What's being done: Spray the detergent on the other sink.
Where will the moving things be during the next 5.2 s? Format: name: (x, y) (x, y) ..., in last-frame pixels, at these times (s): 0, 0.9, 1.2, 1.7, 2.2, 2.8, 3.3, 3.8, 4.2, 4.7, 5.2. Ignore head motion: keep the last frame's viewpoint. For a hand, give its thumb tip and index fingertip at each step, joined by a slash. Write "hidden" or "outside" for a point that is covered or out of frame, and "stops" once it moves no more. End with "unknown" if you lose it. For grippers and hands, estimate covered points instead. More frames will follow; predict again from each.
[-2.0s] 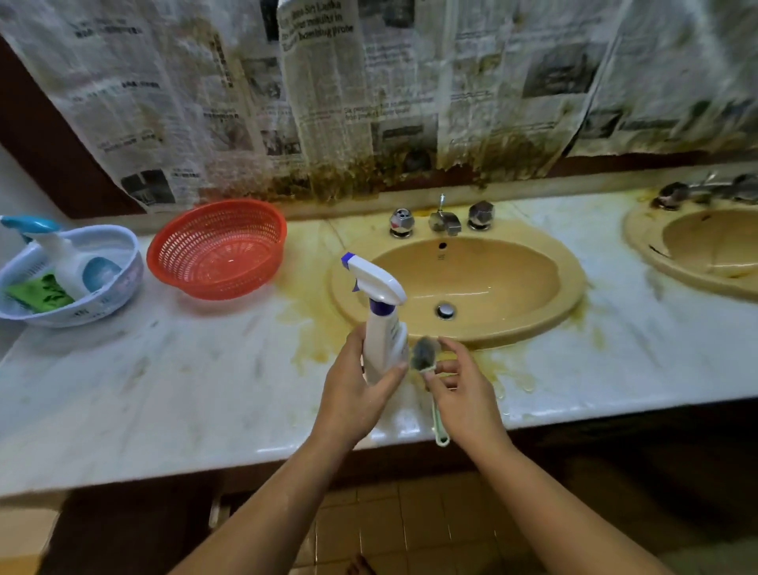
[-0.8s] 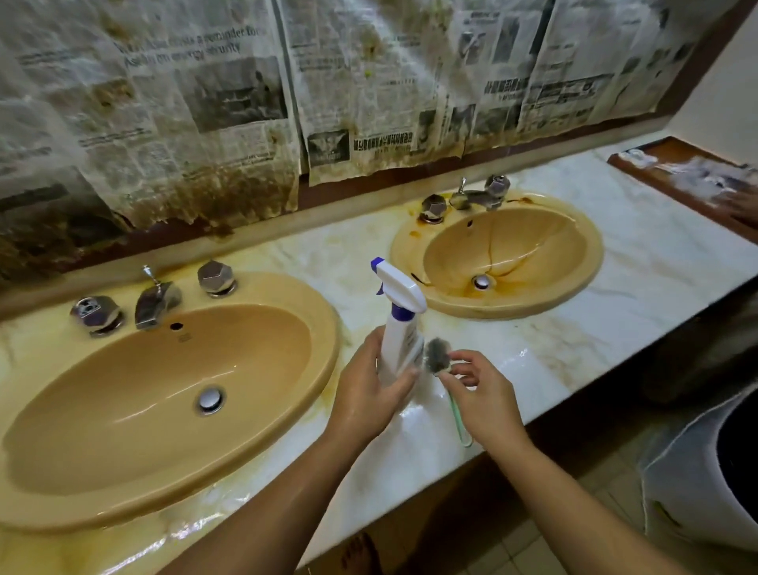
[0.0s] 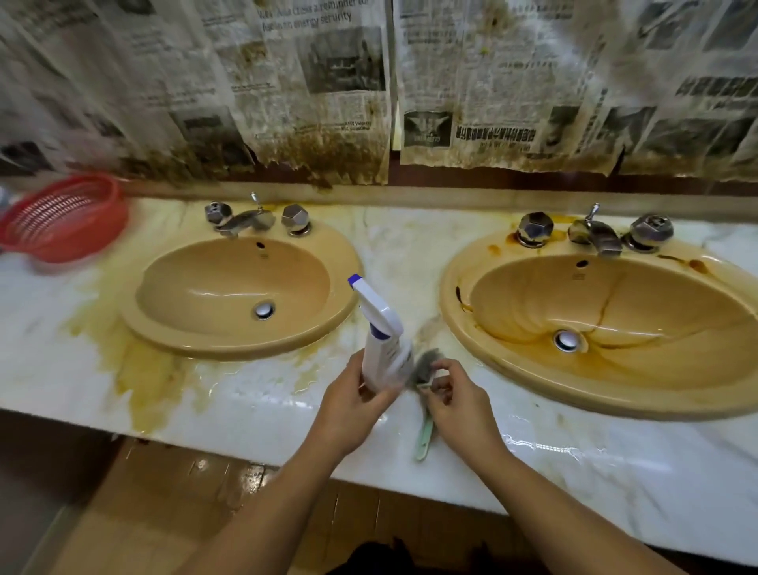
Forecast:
white spray bottle with purple nozzle: (384, 350) (434, 383) (517, 428) (570, 395) (622, 400) (619, 395) (656, 390) (735, 399) outside outside outside
left hand: (403, 382)/(383, 348) (437, 426)/(433, 384) (513, 466)/(510, 423) (578, 436)/(561, 399) (666, 448)/(619, 412) (658, 430)/(613, 397) (689, 432)/(640, 387) outside/(716, 401) outside outside outside
right hand: (426, 390)/(430, 368) (452, 387)/(478, 339) (494, 339)/(505, 325) (549, 310)/(555, 326) (605, 320)/(604, 339) (600, 313)/(600, 331) (660, 319)/(656, 330) (752, 329)/(734, 345) outside outside outside

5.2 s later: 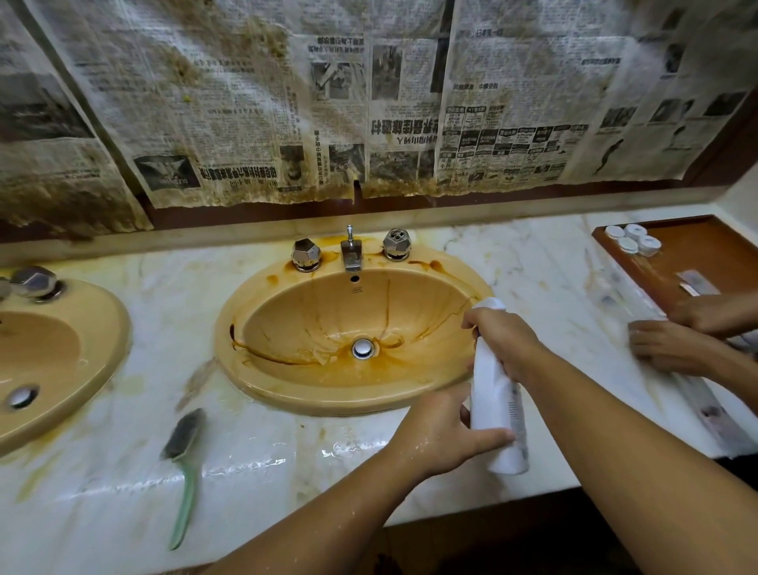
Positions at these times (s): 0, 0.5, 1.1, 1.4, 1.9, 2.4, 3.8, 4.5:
white spray bottle with purple nozzle: (495, 388) (476, 390) (445, 401) (433, 398) (371, 402) (315, 407) (267, 323) (299, 314)
left hand: (515, 429)/(492, 393) (504, 424)/(475, 381) (472, 431)/(446, 399) (452, 430)/(432, 405) (397, 426)/(371, 398) (331, 432)/(316, 392) (258, 348)/(269, 316) (292, 334)/(302, 303)
right hand: (461, 324)/(470, 338) (433, 335)/(447, 346) (393, 349)/(407, 359) (398, 336)/(405, 353) (332, 344)/(338, 354) (277, 343)/(289, 358) (275, 267)/(276, 276) (306, 259)/(306, 266)

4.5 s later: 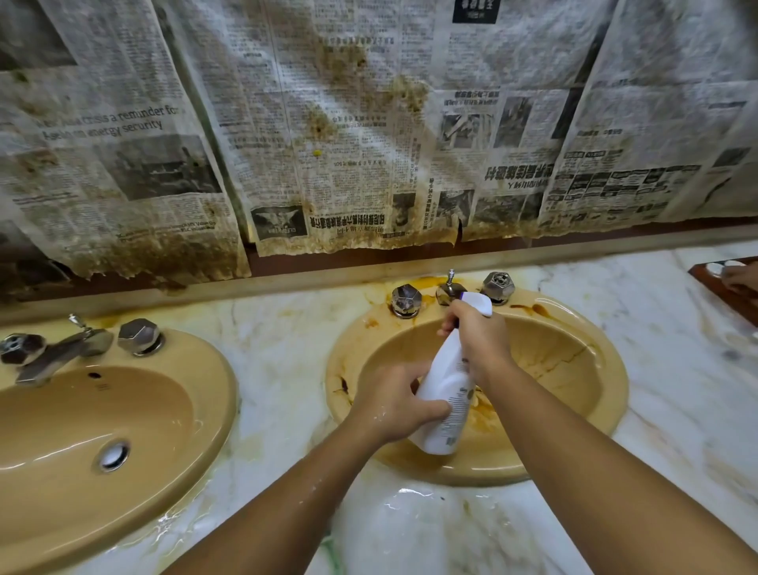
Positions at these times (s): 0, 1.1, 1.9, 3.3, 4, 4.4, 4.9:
white spray bottle with purple nozzle: (448, 377) (566, 354) (584, 348) (640, 393) (702, 478) (673, 538) outside
left hand: (452, 403)/(447, 364) (582, 381)/(558, 351) (605, 372)/(577, 342) (663, 415)/(634, 391) (739, 520)/(696, 479) outside/(665, 545) outside
right hand: (449, 316)/(444, 322) (560, 299)/(556, 309) (573, 295)/(571, 304) (625, 332)/(626, 344) (674, 404)/(678, 416) (641, 454)/(656, 471) (591, 519)/(598, 536)

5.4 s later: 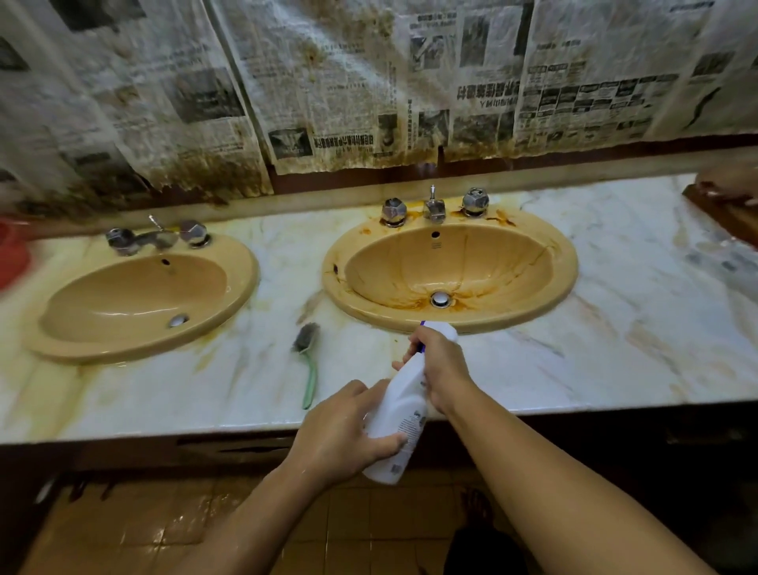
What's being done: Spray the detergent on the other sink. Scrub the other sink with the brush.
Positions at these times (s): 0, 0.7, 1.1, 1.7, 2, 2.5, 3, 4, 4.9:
white spray bottle with purple nozzle: (405, 401) (407, 384) (414, 362) (343, 354) (336, 344) (347, 318) (299, 313) (237, 335) (235, 329)
green-handled scrub brush: (310, 363) (310, 363) (310, 363) (310, 363) (310, 363) (310, 363) (310, 364) (309, 367) (353, 336)
left hand: (406, 435)/(398, 381) (409, 418)/(398, 370) (416, 392)/(402, 348) (353, 389)/(325, 352) (351, 383)/(317, 350) (362, 350)/(331, 312) (315, 341)/(271, 311) (255, 365)/(231, 339) (304, 348)/(312, 331)
right hand: (408, 343)/(407, 352) (415, 331)/(414, 340) (417, 306)/(412, 317) (344, 305)/(340, 307) (332, 296)/(337, 296) (339, 273)/(340, 279) (288, 273)/(279, 268) (299, 357)/(314, 351) (358, 337)/(355, 328)

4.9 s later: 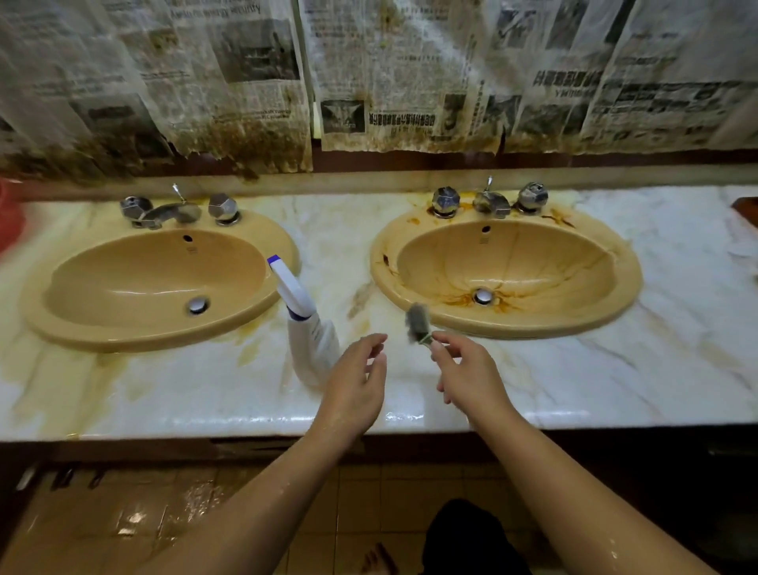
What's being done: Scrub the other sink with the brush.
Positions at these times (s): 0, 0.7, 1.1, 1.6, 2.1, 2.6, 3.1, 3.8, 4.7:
green-handled scrub brush: (426, 338) (450, 275) (453, 300) (439, 295) (433, 295) (425, 288) (434, 297) (422, 288) (425, 287)
left hand: (381, 351)/(386, 331) (405, 275)/(397, 266) (393, 266)/(382, 257) (392, 254)/(377, 245) (393, 252)/(377, 244) (392, 252)/(379, 244) (386, 250)/(375, 241) stops
right hand: (437, 340)/(430, 329) (453, 272)/(448, 284) (455, 303)/(455, 314) (441, 297)/(438, 307) (435, 302)/(433, 312) (427, 295)/(420, 298) (437, 300)/(429, 300) (426, 295)/(419, 296) (428, 294)/(422, 296)

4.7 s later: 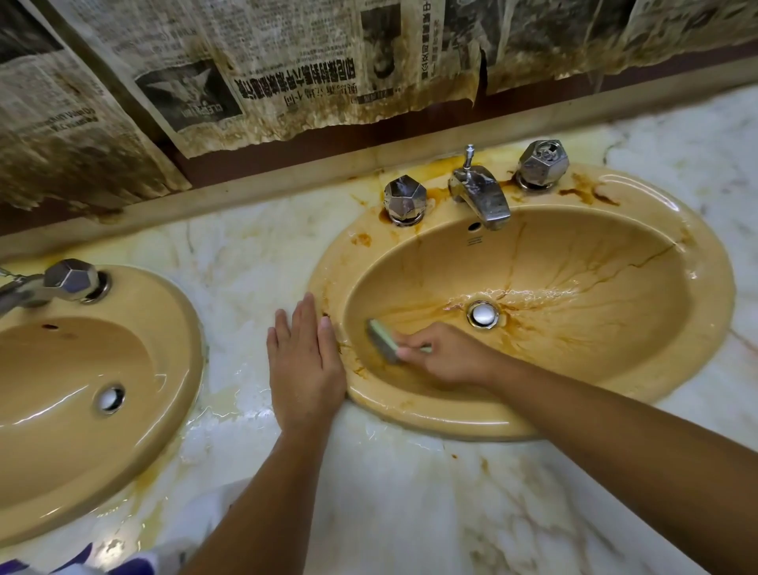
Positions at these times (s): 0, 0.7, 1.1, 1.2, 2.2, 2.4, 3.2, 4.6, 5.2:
green-handled scrub brush: (396, 345) (392, 364) (372, 359) (418, 346) (398, 332) (435, 352) (431, 343) (433, 366) (431, 355)
right hand: (401, 353)/(395, 350) (399, 374)/(392, 374) (379, 371)/(367, 357) (418, 351)/(412, 342) (400, 339)/(400, 332) (435, 355)/(431, 346) (437, 348)/(436, 343) (440, 367)/(442, 370) (434, 359)/(437, 357)

